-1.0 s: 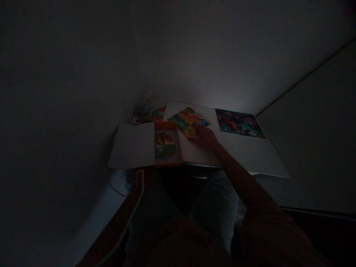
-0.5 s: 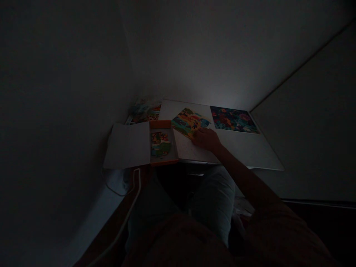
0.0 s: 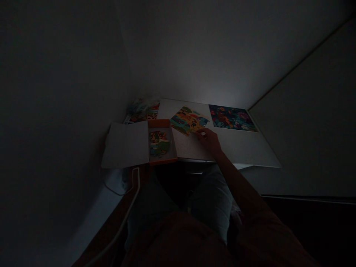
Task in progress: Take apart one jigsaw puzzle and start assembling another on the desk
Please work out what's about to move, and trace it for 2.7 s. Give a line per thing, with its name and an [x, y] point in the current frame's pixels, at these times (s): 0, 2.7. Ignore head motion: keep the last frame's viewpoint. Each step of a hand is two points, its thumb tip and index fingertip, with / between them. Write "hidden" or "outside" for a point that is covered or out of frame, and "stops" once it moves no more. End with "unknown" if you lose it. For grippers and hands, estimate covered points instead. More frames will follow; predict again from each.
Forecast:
right hand: [196, 133]/[194, 131] [202, 117]/[206, 113]

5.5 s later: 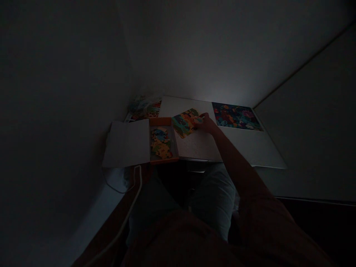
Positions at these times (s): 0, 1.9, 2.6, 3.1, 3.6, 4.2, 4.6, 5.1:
yellow and green jigsaw puzzle: [187, 122] [188, 125] [188, 125] [188, 124] [191, 128] [198, 140] [198, 136] [196, 136]
left hand: [149, 165]/[147, 164] [149, 165]/[147, 163] [150, 164]/[149, 162] [150, 165]/[149, 164] [150, 165]/[149, 163] [165, 177]/[165, 177] [158, 176]/[160, 176] [160, 176]/[160, 176]
right hand: [194, 124]/[200, 117] [192, 133]/[193, 129] [192, 135]/[195, 130] [178, 123]/[179, 119] [183, 141]/[185, 133] [199, 158]/[190, 152] [201, 142]/[196, 143] unknown

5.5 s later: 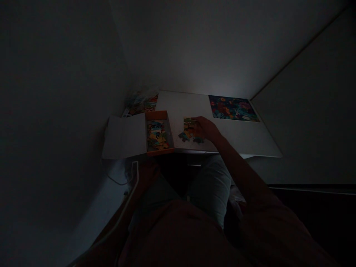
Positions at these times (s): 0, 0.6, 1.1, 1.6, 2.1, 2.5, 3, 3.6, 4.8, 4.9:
right hand: [196, 122]/[190, 120] [182, 150]/[176, 139] [191, 134]/[181, 129] [185, 146]/[184, 130] [192, 150]/[186, 143] [194, 149]/[188, 144] [199, 151]/[190, 149] [203, 125]/[200, 123] [183, 127]/[180, 119] [188, 132]/[185, 123]

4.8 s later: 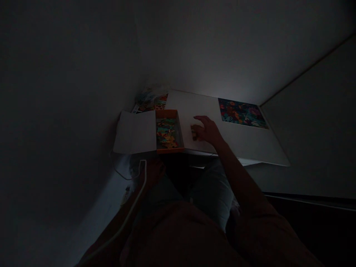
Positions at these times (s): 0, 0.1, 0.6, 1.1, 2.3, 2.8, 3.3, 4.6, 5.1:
yellow and green jigsaw puzzle: [195, 132] [197, 131] [198, 135] [196, 136] [194, 140] [196, 138] [195, 146] hidden hidden
left hand: [164, 167]/[164, 167] [164, 167]/[163, 167] [164, 167]/[164, 166] [164, 167]/[163, 166] [164, 167]/[164, 167] [164, 167]/[164, 167] [164, 167]/[163, 167] [165, 167]/[165, 162] [159, 145]/[155, 140]
right hand: [193, 128]/[190, 119] [196, 133]/[194, 124] [195, 151]/[191, 139] [204, 147]/[195, 143] [197, 149]/[188, 144] [198, 144]/[190, 139] [195, 152]/[188, 145] [179, 130]/[180, 123] [201, 130]/[199, 130]

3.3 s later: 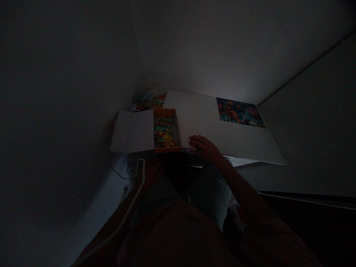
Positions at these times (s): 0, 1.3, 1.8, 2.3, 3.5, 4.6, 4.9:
left hand: [162, 166]/[161, 166] [163, 166]/[163, 161] [157, 144]/[153, 139] unknown
right hand: [193, 151]/[186, 144] [177, 129]/[179, 122] [200, 129]/[198, 129] [199, 130]/[197, 131] stops

